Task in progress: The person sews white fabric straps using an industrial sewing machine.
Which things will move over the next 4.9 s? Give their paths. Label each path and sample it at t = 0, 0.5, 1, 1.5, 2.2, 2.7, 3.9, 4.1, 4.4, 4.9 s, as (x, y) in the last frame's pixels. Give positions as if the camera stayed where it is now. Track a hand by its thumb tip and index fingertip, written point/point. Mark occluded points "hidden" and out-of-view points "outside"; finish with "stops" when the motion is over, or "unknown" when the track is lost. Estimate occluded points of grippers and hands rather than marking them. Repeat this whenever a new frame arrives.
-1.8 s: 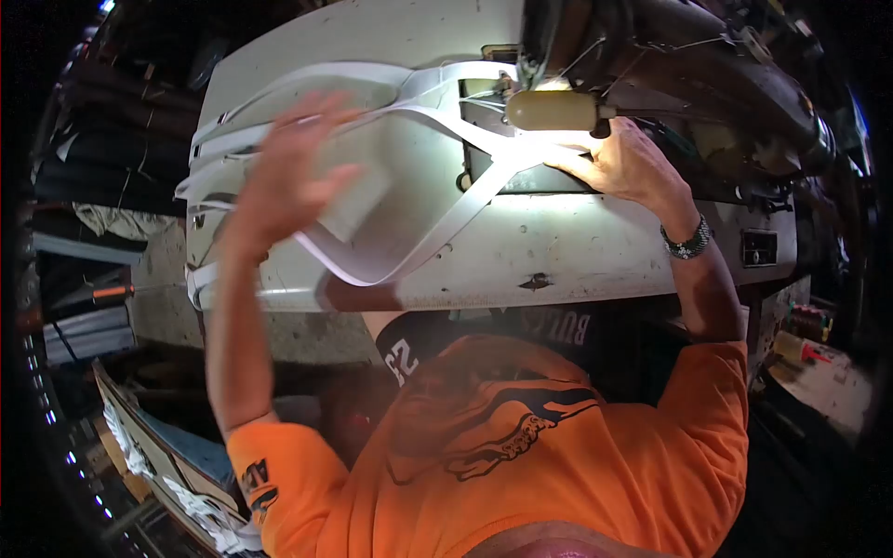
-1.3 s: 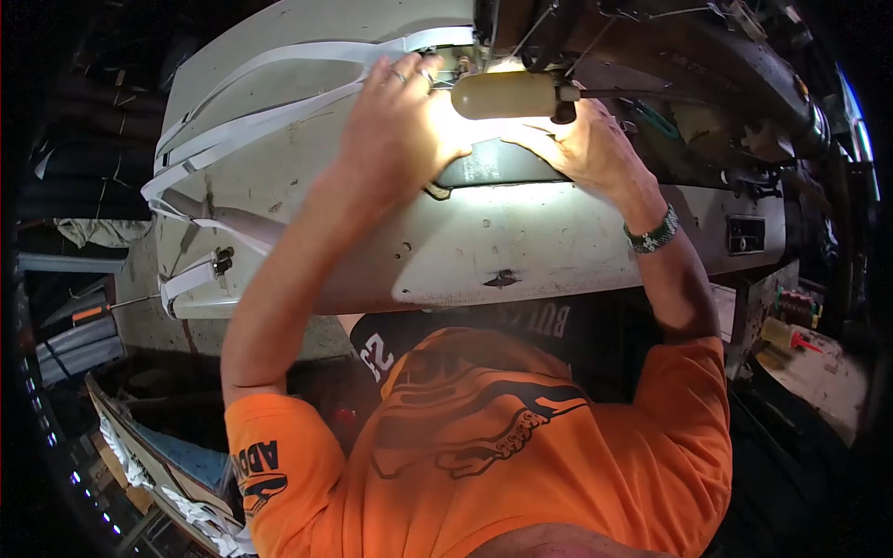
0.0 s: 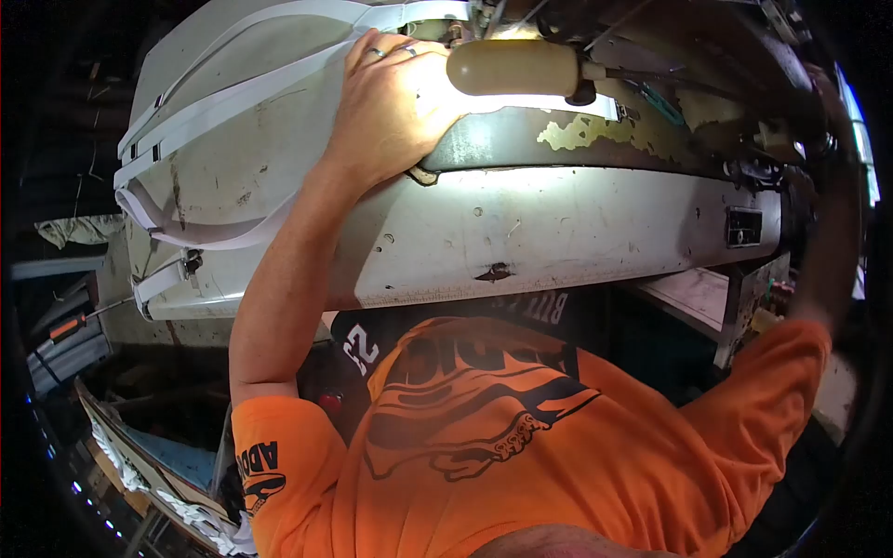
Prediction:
white fabric strap: (481, 103) (480, 104) (475, 108) (489, 99) (480, 101) (469, 100) (454, 78) stops
left hand: (466, 102)/(457, 62) (465, 104)/(455, 62) (468, 105)/(451, 49) (452, 101)/(452, 61) (449, 99)/(447, 53) (449, 96)/(445, 49) (454, 83)/(432, 48) stops

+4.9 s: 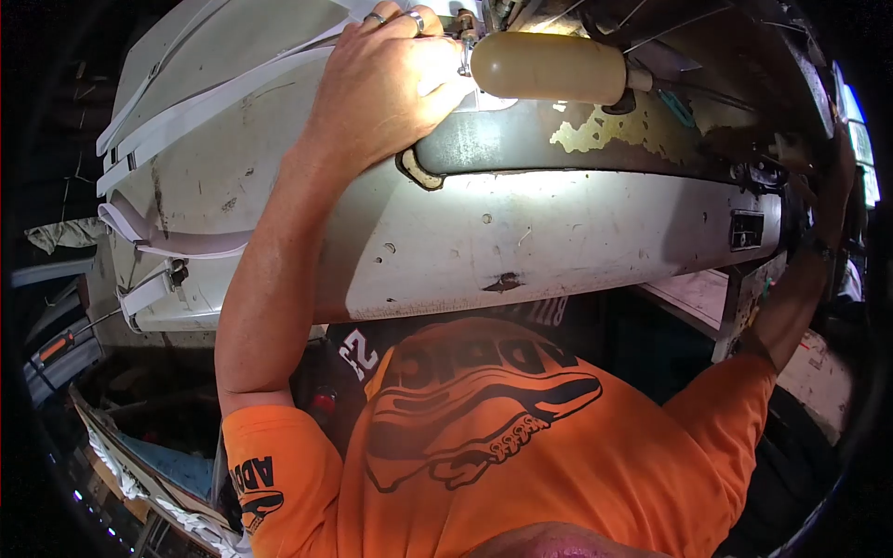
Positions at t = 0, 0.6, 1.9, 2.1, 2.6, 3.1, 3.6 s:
white fabric strap: (195, 20) (195, 20) (209, 8) (211, 7) (207, 4) (189, 1) (136, 31)
teal thread snips: (675, 106) (675, 106) (673, 65) (629, 41) outside outside hidden
left hand: (459, 77)/(439, 44) (456, 79)/(441, 43) (421, 8)/outside outside outside outside outside
right hand: (825, 129)/(837, 112) (815, 131)/(837, 121) (679, 85)/(675, 60) (618, 50)/(603, 25) (568, 17)/outside (541, 20)/outside (640, 76)/(640, 52)

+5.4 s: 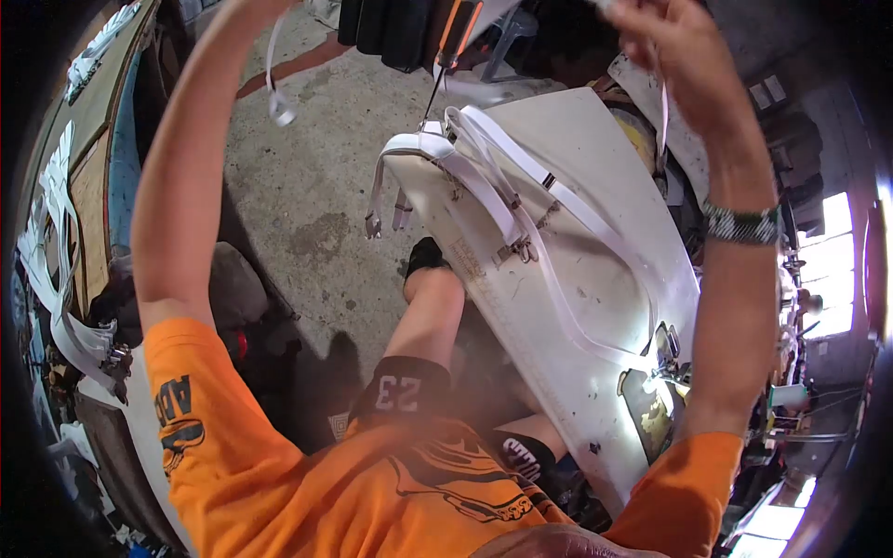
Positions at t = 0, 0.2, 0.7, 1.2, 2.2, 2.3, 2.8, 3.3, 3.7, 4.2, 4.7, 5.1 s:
white fabric strap: hidden (425, 126) (450, 155) (509, 217) (497, 200) stops
white fabric strap: (635, 361) (635, 361) (635, 361) (627, 351) (619, 363) (615, 364) (598, 364) stops

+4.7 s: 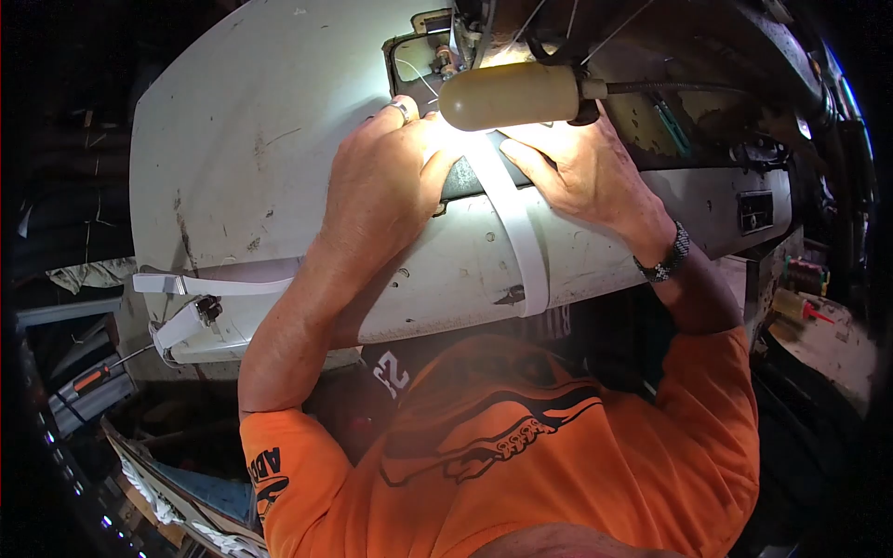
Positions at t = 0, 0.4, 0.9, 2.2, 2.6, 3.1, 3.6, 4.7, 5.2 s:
white fabric strap: (476, 144) (479, 146) (486, 145) (488, 141) (461, 132) (442, 125) (440, 128) (445, 131) (451, 128)
left hand: (448, 145)/(439, 135) (447, 141)/(443, 141) (446, 138)/(427, 146) (448, 131)/(441, 126) (443, 149)/(427, 153) (438, 118)/(436, 65) (428, 108)/(432, 73) (436, 113)/(437, 84) (433, 116)/(430, 49)
right hand: (516, 148)/(498, 117) (516, 152)/(499, 119) (514, 154)/(499, 120) (516, 161)/(505, 125) (532, 177)/(502, 126) (497, 134)/(486, 105) (500, 142)/(502, 113) (508, 137)/(507, 105) (508, 127)/(500, 95)

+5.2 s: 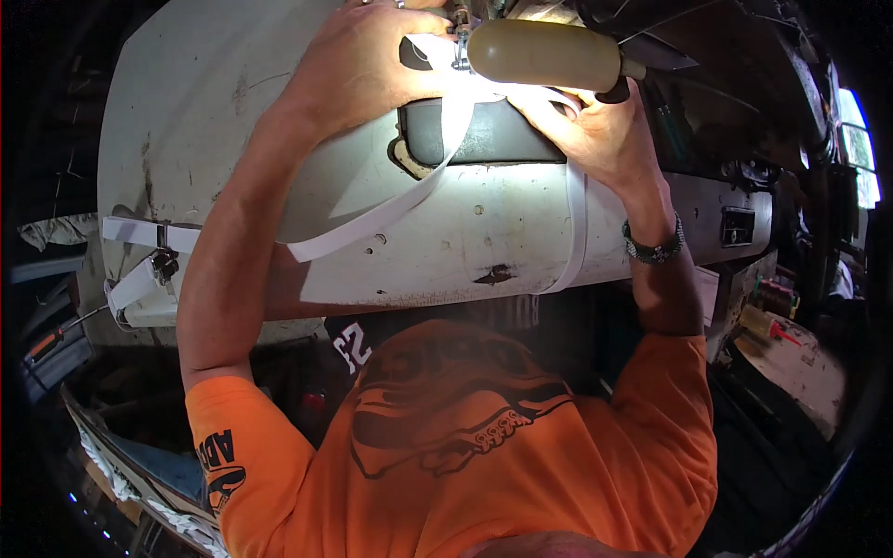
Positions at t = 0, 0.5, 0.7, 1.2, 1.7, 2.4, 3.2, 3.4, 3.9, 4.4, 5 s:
white fabric strap: (460, 88) (463, 88) (464, 87) (462, 90) (464, 89) (461, 80) (465, 86) (465, 88) (468, 92) (472, 92) (493, 87)
left hand: (436, 77)/(446, 9) (431, 83)/(427, 15) (430, 80)/(428, 25) (428, 74)/(425, 33) (430, 68)/(440, 33) (428, 65)/(446, 31) (428, 63)/(443, 29) (427, 64)/(442, 29) (431, 74)/(438, 35) (452, 73)/(441, 31) (444, 113)/(430, 92)
right hand: (515, 100)/(513, 66) (536, 98)/(533, 70) (531, 92)/(533, 62) (529, 90)/(537, 58) (547, 105)/(559, 74) (839, 148)/(834, 131) (824, 140)/(818, 125) (822, 142)/(816, 128) (816, 143)/(811, 132) (419, 320)/(406, 225) (571, 121)/(574, 99)

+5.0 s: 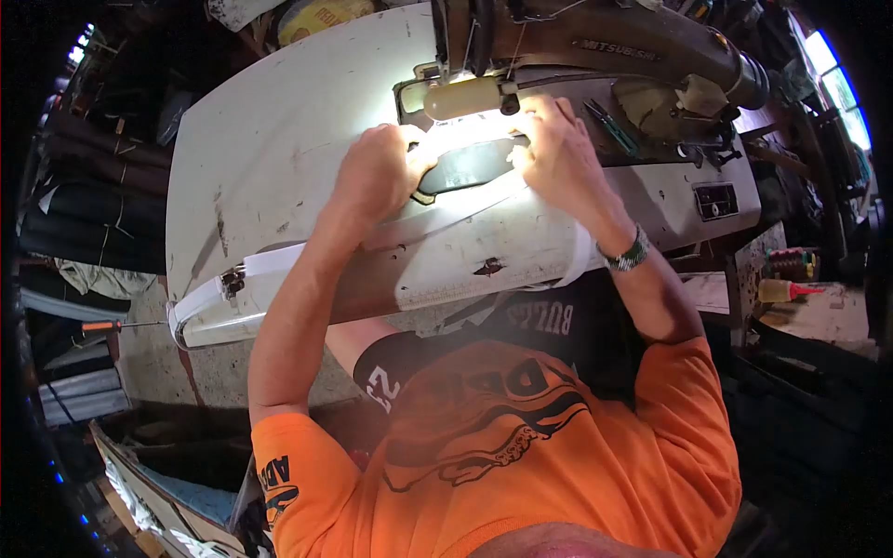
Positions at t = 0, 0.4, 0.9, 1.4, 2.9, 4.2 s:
white fabric strap: (460, 135) (448, 137) (446, 139) (443, 140) (442, 137) (433, 136)
left hand: (431, 158)/(422, 147) (430, 154)/(409, 144) (431, 153)/(410, 149) (432, 149)/(408, 153) (434, 142)/(416, 148) (423, 213)/(412, 182)
right hand: (520, 145)/(519, 130) (477, 138)/(481, 115) (482, 144)/(481, 124) (486, 144)/(483, 126) (505, 133)/(493, 104) (756, 54)/(744, 44)

